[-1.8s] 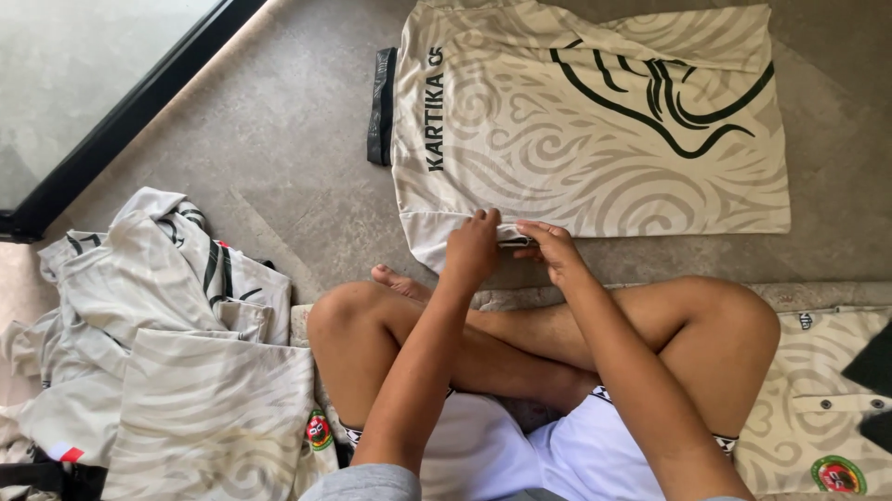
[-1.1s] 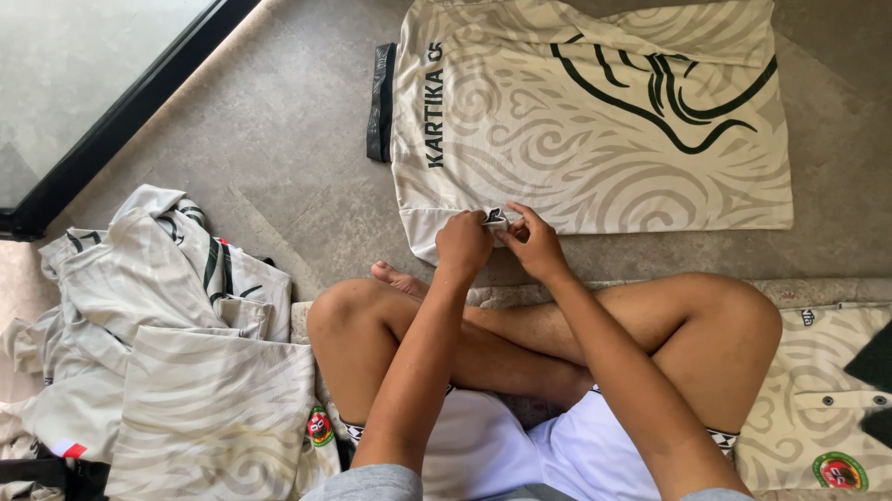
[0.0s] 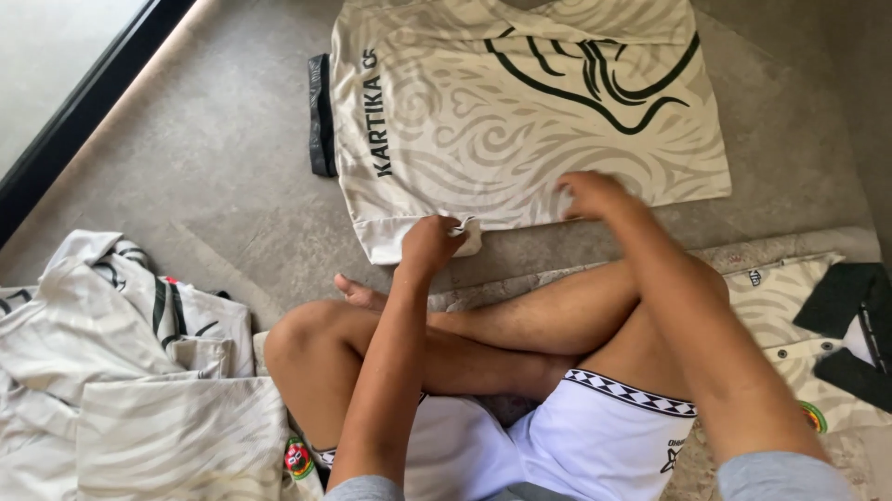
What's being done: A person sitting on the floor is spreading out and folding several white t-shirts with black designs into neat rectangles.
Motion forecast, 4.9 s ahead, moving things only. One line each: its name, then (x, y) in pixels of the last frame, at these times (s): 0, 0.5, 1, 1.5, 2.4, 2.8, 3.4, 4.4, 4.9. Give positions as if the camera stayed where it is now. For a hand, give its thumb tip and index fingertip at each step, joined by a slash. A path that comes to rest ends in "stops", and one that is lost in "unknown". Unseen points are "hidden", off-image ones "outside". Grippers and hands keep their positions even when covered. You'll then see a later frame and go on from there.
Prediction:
white patterned polo shirt with black collar and line drawing: (519, 114) (522, 111) (522, 114) (522, 101) (488, 109) (485, 95) (496, 117) (494, 147) (495, 146)
left hand: (463, 237)/(457, 228) (463, 243)/(452, 235) (452, 235)/(439, 231) (415, 132)/(401, 127) (338, 218)/(335, 220) (321, 181)/(312, 173) (364, 193)/(330, 177) (450, 187)/(450, 181) (450, 166)/(450, 167)
right hand: (565, 218)/(558, 192) (681, 218)/(680, 200) (701, 206)/(692, 199) (700, 126)/(695, 130) (531, 195)/(528, 188) (538, 183)/(536, 165) (558, 212)/(566, 181) (680, 152)/(684, 150) (693, 140)/(697, 142)

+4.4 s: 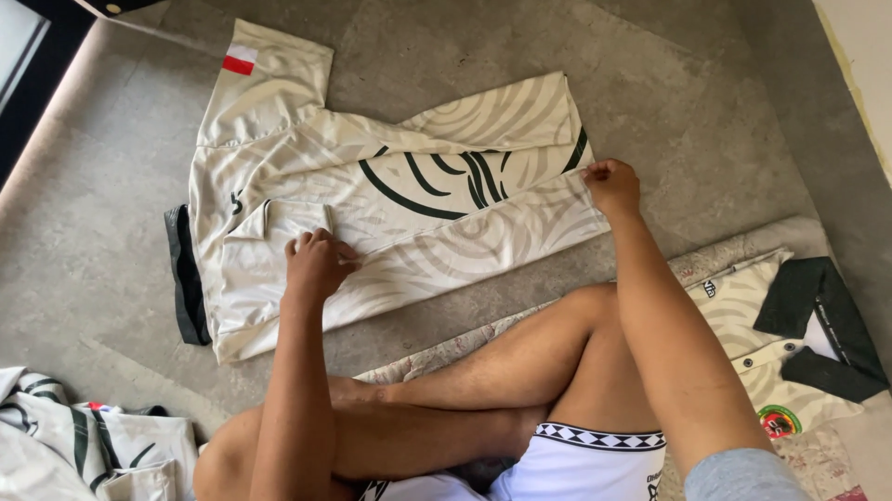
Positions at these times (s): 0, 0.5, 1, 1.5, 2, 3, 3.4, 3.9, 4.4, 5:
white patterned polo shirt with black collar and line drawing: (393, 212) (393, 213) (393, 214) (392, 224) (351, 229) (278, 239) (281, 236) (260, 241) (339, 212) (328, 218)
left hand: (353, 269)/(353, 260) (347, 249)/(348, 248) (386, 268)/(376, 231) (285, 261)/(274, 249) (219, 364)/(219, 358) (195, 364)/(203, 376) (193, 364)/(196, 380) (218, 360)/(201, 346) (208, 266)/(202, 250) (176, 234)/(168, 230)
right hand: (585, 176)/(590, 173) (595, 165)/(599, 166) (477, 225)/(474, 180) (483, 242)/(488, 191) (289, 272)/(281, 243) (221, 191)/(217, 188) (227, 216)/(213, 217) (203, 278)/(183, 254) (299, 198)/(305, 170) (285, 219)/(284, 185)

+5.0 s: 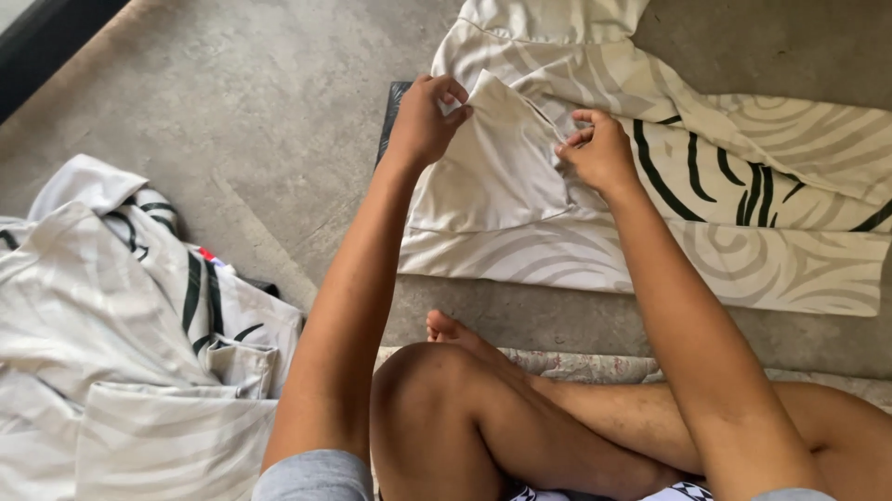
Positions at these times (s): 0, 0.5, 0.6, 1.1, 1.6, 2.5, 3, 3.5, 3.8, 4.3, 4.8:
white patterned polo shirt with black collar and line drawing: (644, 181) (613, 181) (610, 183) (622, 184) (604, 191) (575, 165) (597, 181) (578, 216) (568, 217) (580, 208) (589, 211)
left hand: (467, 113)/(462, 104) (421, 202)/(425, 200) (402, 214)/(419, 201) (461, 234)/(458, 187) (458, 238)/(456, 188) (563, 219)/(558, 178) (542, 227)/(508, 196) (589, 258)/(580, 221) (630, 251)/(620, 212) (623, 239)/(610, 199) (611, 233)/(610, 188)
right hand: (561, 153)/(574, 118) (529, 242)/(525, 239) (527, 261)/(516, 250) (554, 228)/(564, 194) (553, 242)/(580, 199) (767, 241)/(794, 211) (664, 273)/(683, 234) (720, 260)/(738, 230) (749, 247)/(748, 235) (824, 115)/(834, 100) (600, 27)/(611, 18)

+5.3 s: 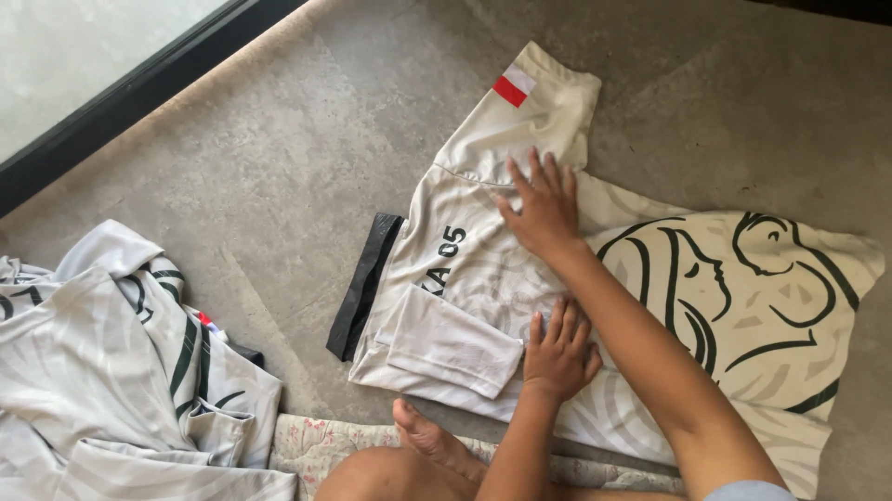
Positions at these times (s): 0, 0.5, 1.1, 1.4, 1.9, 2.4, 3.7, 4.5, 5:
white patterned polo shirt with black collar and line drawing: (585, 299) (578, 291) (601, 304) (601, 304) (601, 304) (586, 288) (589, 300) (595, 310) (614, 318)
left hand: (593, 349)/(589, 310) (587, 347)/(588, 305) (538, 315)/(555, 277) (411, 293)/(405, 255) (425, 308)/(419, 266) (543, 349)/(544, 345) (547, 356)/(542, 344) (489, 289)/(470, 261) (499, 297)/(477, 263)
right hand: (498, 199)/(509, 163) (508, 140)/(517, 106) (644, 366)/(673, 338) (603, 391)/(621, 365) (619, 406)/(647, 376) (763, 417)/(774, 391) (799, 421)/(797, 417) (598, 339)/(604, 302) (496, 211)/(493, 178)

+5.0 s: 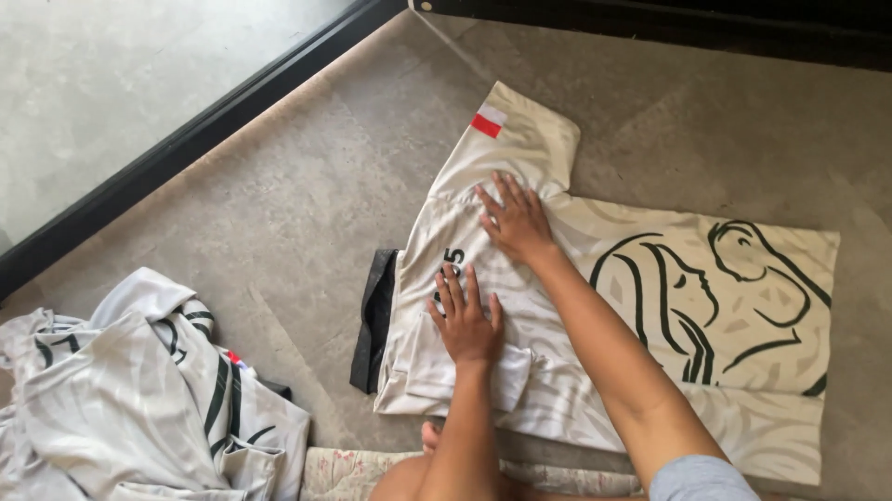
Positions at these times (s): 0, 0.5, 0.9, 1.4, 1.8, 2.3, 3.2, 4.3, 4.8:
white patterned polo shirt with black collar and line drawing: (599, 309) (578, 304) (578, 303) (580, 306) (586, 321) (583, 323) (597, 340) (580, 330) (584, 333)
left hand: (493, 297)/(471, 267) (494, 297)/(471, 264) (494, 298)/(471, 265) (493, 297)/(471, 263) (500, 294)/(477, 282) (522, 289)/(473, 279) (480, 318)/(453, 332) (574, 342)/(580, 324) (573, 336)/(574, 331)
right hand: (483, 218)/(478, 189) (523, 153)/(543, 122) (534, 161)/(556, 137) (581, 134)/(580, 126) (498, 308)/(484, 295) (735, 271)/(745, 242) (826, 314)/(831, 312) (806, 358)/(804, 363) (823, 373)/(822, 374)

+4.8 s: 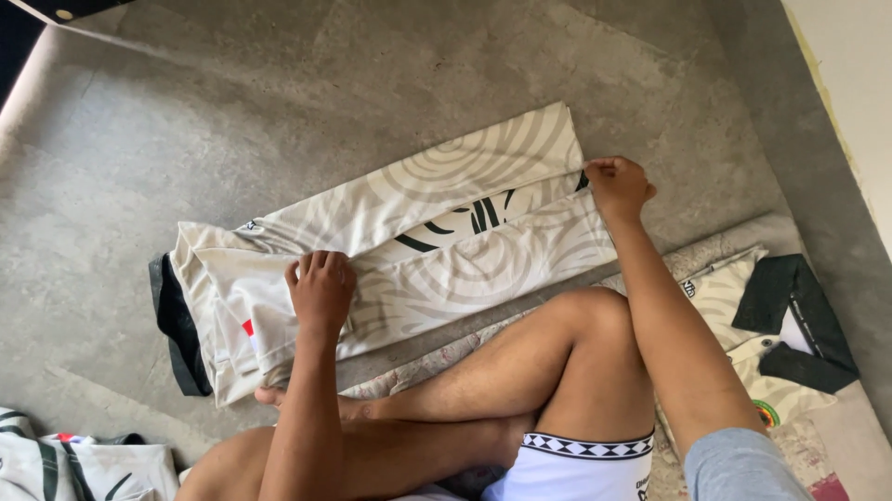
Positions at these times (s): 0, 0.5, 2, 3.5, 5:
white patterned polo shirt with black collar and line drawing: (393, 253) (396, 252) (400, 262) (392, 266) (316, 297)
left hand: (343, 268)/(341, 263) (343, 269)/(345, 263) (374, 260)/(348, 225) (399, 274)/(386, 240) (101, 268)/(131, 285)
right hand: (586, 167)/(591, 169) (585, 176)/(587, 176) (505, 182)/(512, 142) (520, 201)/(523, 160) (225, 260)/(202, 250)

